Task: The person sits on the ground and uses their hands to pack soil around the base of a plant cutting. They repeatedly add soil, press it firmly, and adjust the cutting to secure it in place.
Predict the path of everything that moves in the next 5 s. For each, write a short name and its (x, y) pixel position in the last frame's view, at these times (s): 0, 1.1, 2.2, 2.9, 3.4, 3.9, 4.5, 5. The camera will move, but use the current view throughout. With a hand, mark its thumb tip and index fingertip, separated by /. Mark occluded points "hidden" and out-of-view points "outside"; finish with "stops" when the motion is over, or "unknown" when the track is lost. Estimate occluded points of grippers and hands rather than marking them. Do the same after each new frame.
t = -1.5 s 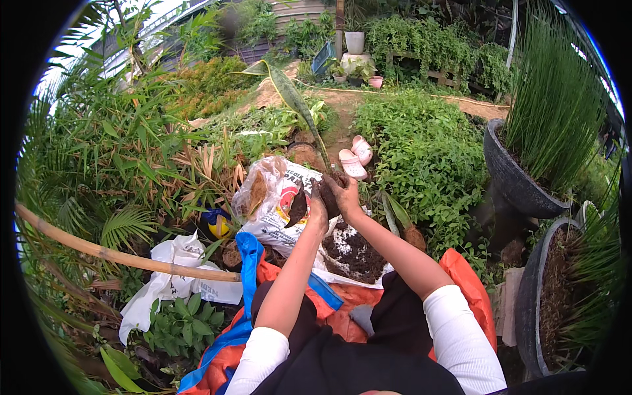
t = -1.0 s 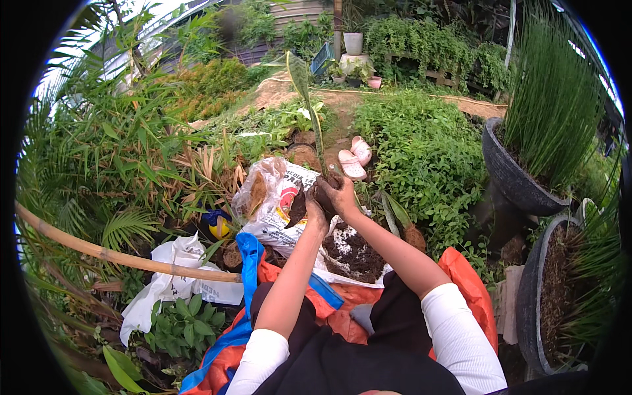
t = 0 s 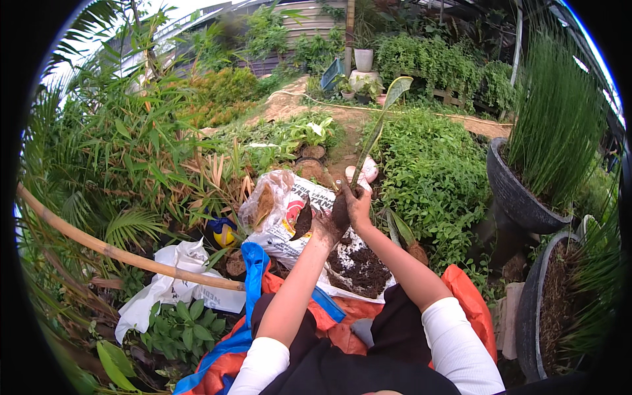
snake plant cutting with soil ball: (342, 207) (349, 207) (390, 206) (380, 203) (359, 252) (352, 262) stops
orange and blue tarp: (334, 320) (334, 320) (334, 320) (334, 320) (334, 320) (334, 320) (305, 312) (296, 312)
left hand: (318, 206)/(340, 198) (341, 201)/(353, 193) (379, 196)/(393, 194) (365, 198)/(374, 197) (347, 246)/(356, 248) (343, 257)/(347, 259) (287, 270)/(289, 272) (275, 274)/(278, 274)
right hand: (342, 185)/(341, 191) (344, 192)/(344, 194) (386, 188)/(388, 194) (376, 190)/(381, 189) (358, 241)/(358, 244) (350, 258)/(356, 258) (298, 289)/(296, 288) (297, 280)/(292, 273)

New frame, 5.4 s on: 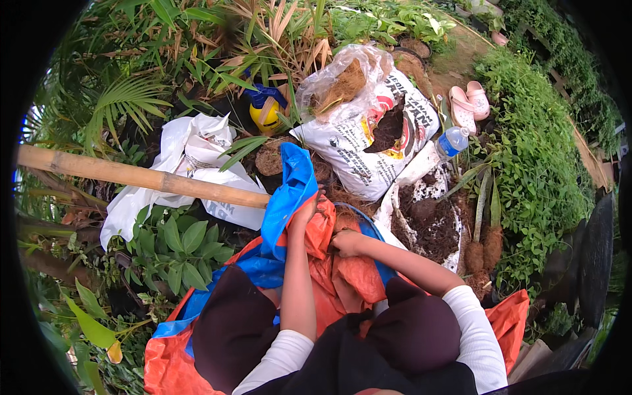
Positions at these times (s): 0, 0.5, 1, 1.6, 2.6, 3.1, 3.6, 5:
orange and blue tarp: (324, 252) (329, 257) (326, 264) (326, 262) (323, 263) (321, 264) (323, 262) (335, 265)
left hand: (319, 187)/(323, 186) (332, 188)/(331, 189) (324, 220)/(322, 207) (317, 219)/(320, 208) (314, 219)/(319, 212) (315, 221)/(321, 213) (319, 219)/(320, 213) (345, 229)/(352, 214)
right hand: (340, 255)/(335, 249) (331, 249)/(338, 206) (328, 243)/(329, 223) (357, 188)/(361, 170) (346, 195)/(341, 183) (335, 228)/(335, 222) (334, 232)/(332, 227) (360, 217)/(363, 216)

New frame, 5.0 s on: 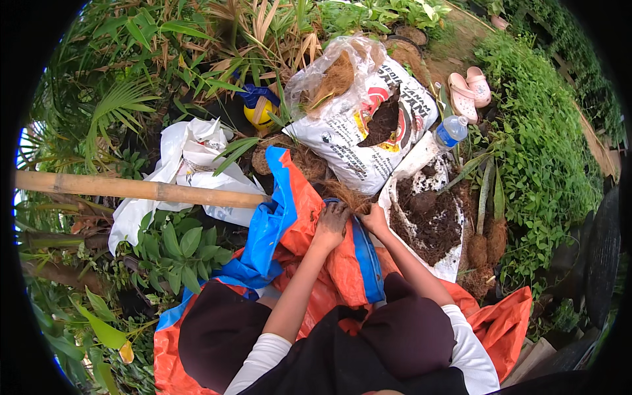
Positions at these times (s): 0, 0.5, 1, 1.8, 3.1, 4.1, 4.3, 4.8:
orange and blue tarp: (331, 262) (329, 261) (320, 262) (338, 260) (308, 259) (310, 260) (321, 263) (332, 261)
clump of brown coconut fiber: (350, 196) (350, 196) (343, 195) (366, 190) (349, 214) (347, 196) (361, 184) (374, 156)
left hand: (342, 225)/(349, 210) (340, 228)/(342, 218) (325, 230)/(328, 224) (355, 225)/(363, 216) (309, 225)/(316, 228) (312, 226)/(319, 228) (332, 228)/(335, 224) (346, 211)/(345, 200)
right hand: (359, 212)/(362, 210) (356, 181)/(357, 168) (344, 204)/(346, 202) (377, 191)/(378, 182) (343, 215)/(335, 205) (355, 192)/(350, 184) (366, 178)/(363, 169) (370, 152)/(365, 137)

